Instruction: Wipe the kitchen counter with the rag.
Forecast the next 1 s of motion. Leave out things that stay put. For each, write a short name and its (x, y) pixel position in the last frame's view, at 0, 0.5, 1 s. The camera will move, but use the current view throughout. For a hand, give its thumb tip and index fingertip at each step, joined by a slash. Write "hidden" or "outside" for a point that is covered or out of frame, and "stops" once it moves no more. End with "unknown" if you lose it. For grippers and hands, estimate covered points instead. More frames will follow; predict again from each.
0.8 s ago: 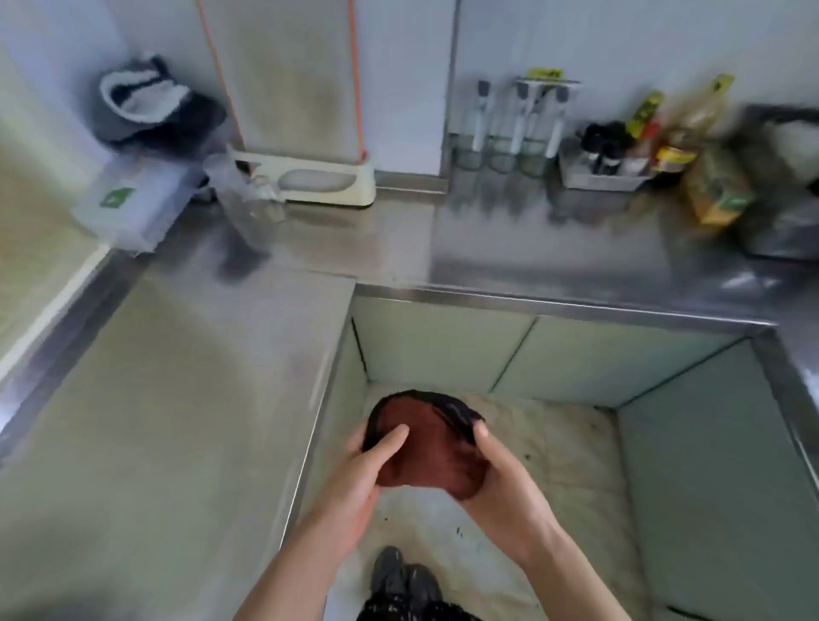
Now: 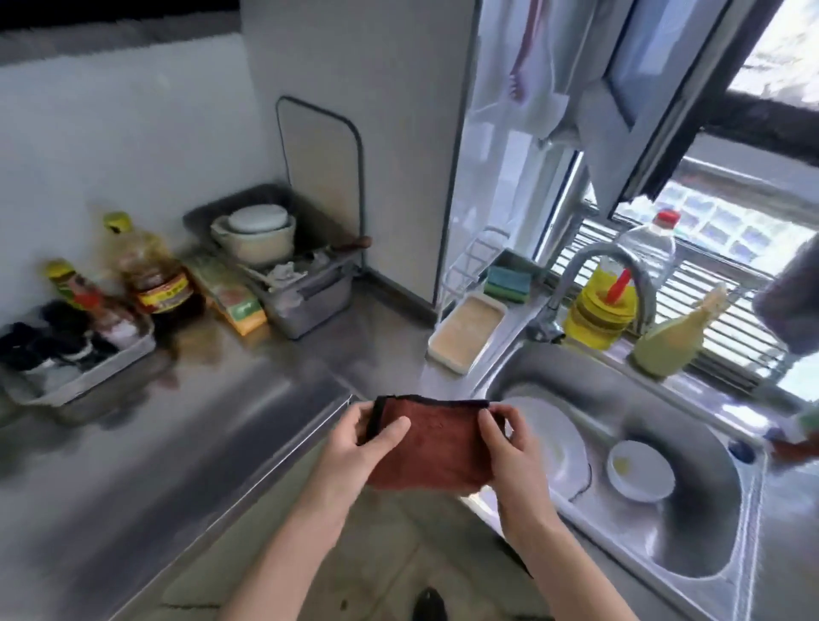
dark red rag with black trim: (431, 444) (472, 257) (466, 266)
left hand: (409, 424)/(399, 405) (437, 259)/(457, 233) (428, 252)/(429, 245)
right hand: (477, 411)/(472, 416) (500, 251)/(509, 238) (494, 270)/(505, 279)

